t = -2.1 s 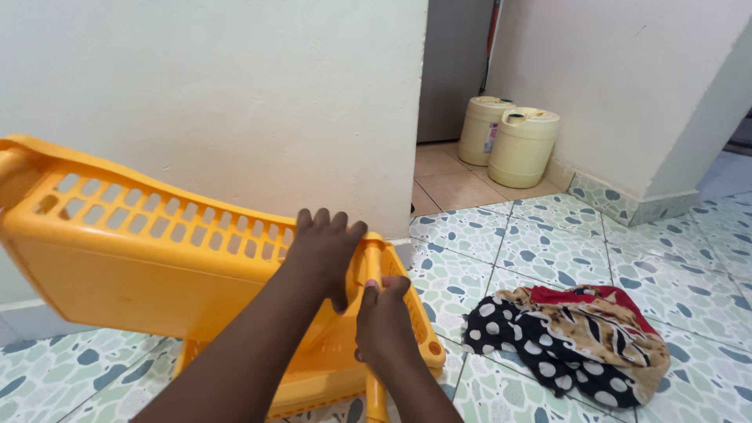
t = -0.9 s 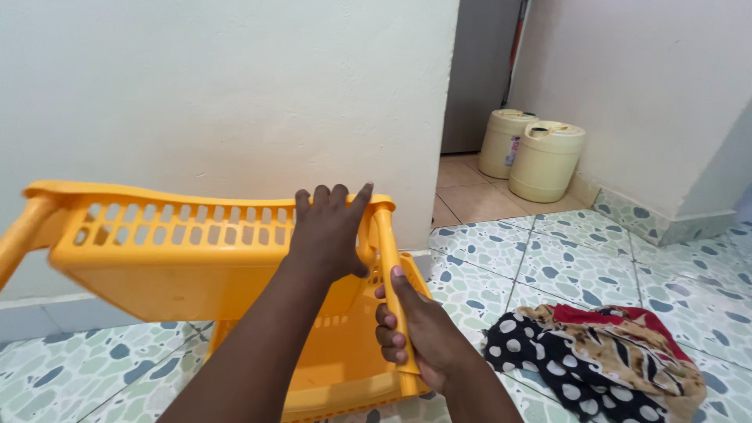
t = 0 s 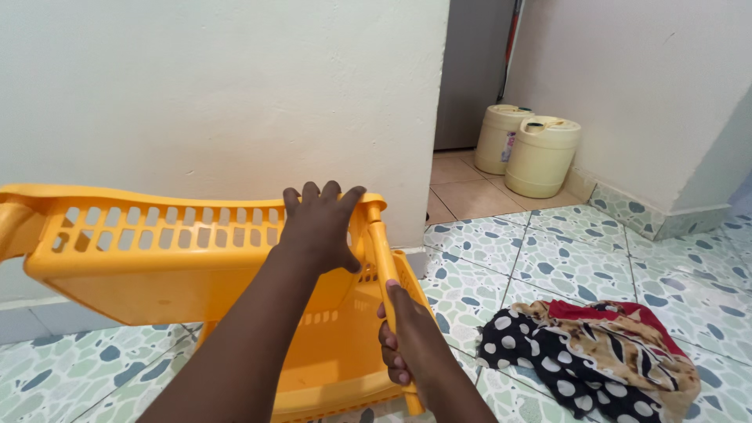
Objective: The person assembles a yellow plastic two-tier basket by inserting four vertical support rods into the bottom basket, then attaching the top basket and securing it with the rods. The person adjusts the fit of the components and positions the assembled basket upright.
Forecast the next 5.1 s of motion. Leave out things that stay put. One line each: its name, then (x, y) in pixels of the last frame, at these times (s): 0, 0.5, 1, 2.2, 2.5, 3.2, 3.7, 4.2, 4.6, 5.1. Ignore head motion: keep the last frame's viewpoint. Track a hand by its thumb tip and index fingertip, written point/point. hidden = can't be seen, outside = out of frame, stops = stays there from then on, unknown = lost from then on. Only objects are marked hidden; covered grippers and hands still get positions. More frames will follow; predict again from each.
yellow perforated plastic basket: (194, 253) (197, 255) (200, 254) (211, 270) (212, 268) (193, 265) (220, 264) (227, 259) (234, 259) (233, 256)
yellow plastic support rod: (394, 315) (393, 312) (392, 310) (411, 320) (402, 322) (390, 336) (386, 353) (383, 349) (387, 336) (366, 351)
left hand: (352, 275)/(358, 193) (354, 279)/(361, 195) (356, 278)/(362, 195) (370, 290)/(379, 214) (365, 293)/(378, 219) (400, 253)/(373, 227) (401, 268)/(389, 244) (412, 254)/(388, 240) (398, 202)/(374, 204) (406, 200)/(374, 208)
right hand: (394, 285)/(382, 318) (394, 283)/(382, 316) (392, 282)/(380, 316) (410, 281)/(398, 316) (405, 280)/(391, 311) (385, 271)/(370, 303) (385, 282)/(370, 308) (397, 273)/(384, 297) (415, 206)/(390, 202) (410, 196)/(382, 220)

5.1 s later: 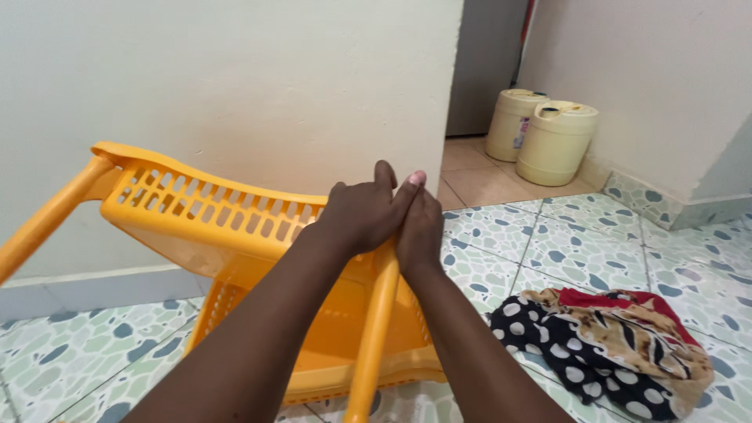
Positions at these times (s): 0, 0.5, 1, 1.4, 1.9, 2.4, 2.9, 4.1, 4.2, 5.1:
yellow perforated plastic basket: (244, 233) (244, 224) (243, 231) (245, 247) (235, 252) (221, 239) (215, 236) (294, 226) (303, 225) (307, 238)
yellow plastic support rod: (376, 329) (354, 315) (357, 332) (367, 347) (385, 336) (358, 313) (381, 326) (453, 173) (463, 172) (456, 173)
left hand: (419, 178)/(385, 187) (405, 204)/(374, 220) (427, 218)/(410, 229) (413, 266)/(417, 239) (416, 235)/(418, 223) (404, 215)/(387, 221) (404, 226)/(393, 209) (287, 275)/(292, 220) (263, 280)/(270, 226) outside/(94, 412)
right hand: (423, 175)/(393, 199) (418, 205)/(399, 223) (402, 259)/(375, 279) (406, 266)/(385, 289) (406, 269)/(393, 289) (373, 300)/(365, 300) (388, 282)/(390, 281) (334, 268)/(353, 241) (299, 289)/(304, 270) outside

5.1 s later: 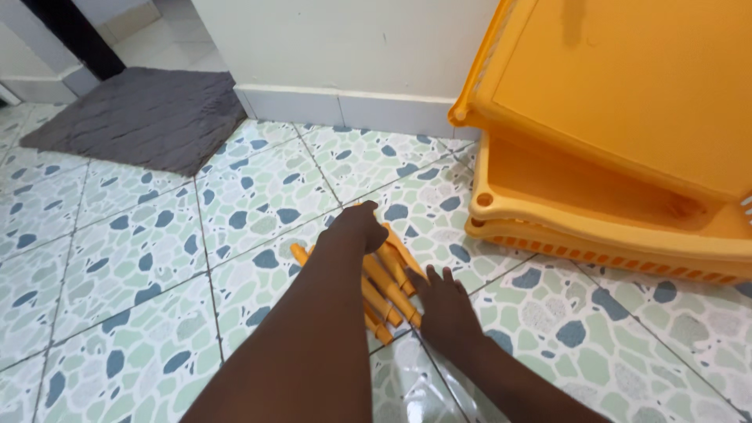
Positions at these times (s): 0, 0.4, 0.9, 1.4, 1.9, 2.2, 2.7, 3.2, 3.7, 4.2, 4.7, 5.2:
yellow perforated plastic basket: (629, 82) (629, 82) (629, 82) (629, 82) (625, 68) (640, 79) (664, 73) (710, 9) outside (719, 21) (715, 0) outside
yellow plastic support rod: outside outside outside outside outside outside outside outside outside (686, 174) (686, 167) hidden
yellow plastic support rod: (397, 249) (433, 210) (679, 147) outside outside outside outside outside hidden hidden hidden hidden
left hand: (376, 229)/(373, 204) (399, 151)/(368, 154) (623, 94)/(607, 115) (519, 134)/(521, 177) (473, 139)/(483, 147) (492, 121)/(486, 156) (457, 84)/(456, 117) outside outside outside outside outside
right hand: (432, 312)/(410, 265) (466, 242)/(458, 213) (619, 199)/(620, 203) outside outside/(737, 231) outside (742, 109)/(738, 88) outside unknown

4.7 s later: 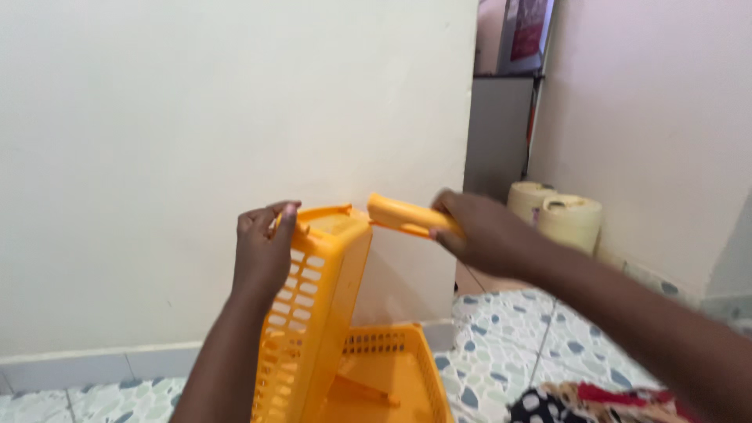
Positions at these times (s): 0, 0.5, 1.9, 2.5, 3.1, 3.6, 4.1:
yellow perforated plastic basket: (311, 317) (313, 293) (316, 327) (321, 329) (323, 329) (326, 330) (333, 331)
yellow plastic support rod: (429, 220) (403, 256) (398, 245) (402, 240) (401, 237) (398, 237) (394, 240)
left hand: (292, 210)/(294, 208) (299, 211)/(290, 208) (316, 245)/(314, 203) (327, 248)/(325, 206) (328, 250)/(326, 208) (328, 249)/(327, 208) (337, 251)/(336, 216)
right hand: (427, 237)/(433, 217) (402, 259)/(396, 242) (396, 263)/(384, 230) (408, 254)/(397, 226) (407, 252)/(397, 225) (400, 254)/(393, 226) (399, 257)/(389, 227)

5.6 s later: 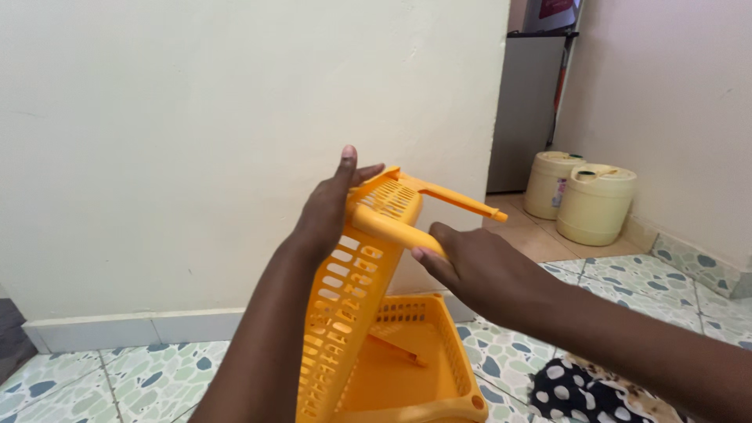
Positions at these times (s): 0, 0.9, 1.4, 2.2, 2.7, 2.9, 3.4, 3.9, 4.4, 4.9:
yellow perforated plastic basket: (353, 294) (325, 291) (329, 279) (328, 272) (337, 275) (337, 276) (335, 276) (343, 276) (336, 285) (331, 287)
yellow plastic support rod: (394, 349) (391, 354) (390, 345) (383, 346) (387, 342) (382, 342) (386, 347) (383, 348) (383, 347) (377, 352)
yellow plastic support rod: (421, 242) (392, 226) (389, 245) (405, 245) (401, 247) (397, 251) (409, 258) (397, 246) (411, 258) (411, 255)
left hand: (348, 152)/(384, 172) (295, 163)/(315, 179) (295, 172)/(316, 180) (298, 176)/(322, 182) (332, 143)/(358, 165) (335, 142)/(356, 165) (335, 145)/(354, 164) (306, 158)/(318, 181) (312, 181)/(332, 179) (312, 179)/(333, 177)
right hand: (411, 252)/(438, 254) (341, 224)/(368, 218) (331, 226)/(364, 230) (378, 236)/(379, 229) (392, 251)/(390, 226) (390, 250)/(395, 241) (393, 236)/(388, 243) (366, 237)/(387, 232) (335, 234)/(369, 231) (331, 231)/(367, 232)

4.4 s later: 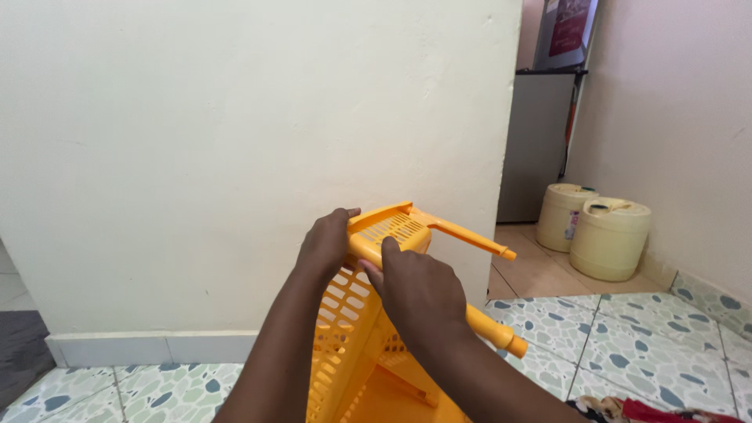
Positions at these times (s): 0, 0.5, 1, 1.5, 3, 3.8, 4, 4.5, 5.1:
yellow perforated plastic basket: (358, 317) (354, 319) (352, 321) (359, 316) (339, 324) (334, 317) (329, 322) (337, 323) (338, 323)
yellow plastic support rod: (403, 383) (398, 389) (402, 398) (402, 391) (412, 392) (405, 390) (401, 396) (401, 389) (400, 399)
yellow plastic support rod: (435, 296) (435, 292) (412, 266) (415, 257) (395, 256) (387, 266) (390, 265) (401, 276) (413, 277)
left hand: (340, 216)/(357, 214) (341, 214)/(359, 212) (308, 199)/(341, 213) (340, 206)/(334, 216) (315, 202)/(332, 209) (297, 205)/(330, 210) (299, 204)/(330, 209) (305, 204)/(332, 217) (315, 207)/(337, 221)
right hand: (362, 269)/(394, 267) (358, 266)/(392, 268) (450, 267)/(449, 276) (472, 217)/(443, 252) (405, 267)/(409, 248) (365, 268)/(399, 274) (364, 269)/(397, 269) (342, 259)/(372, 256) (353, 258)/(378, 252)

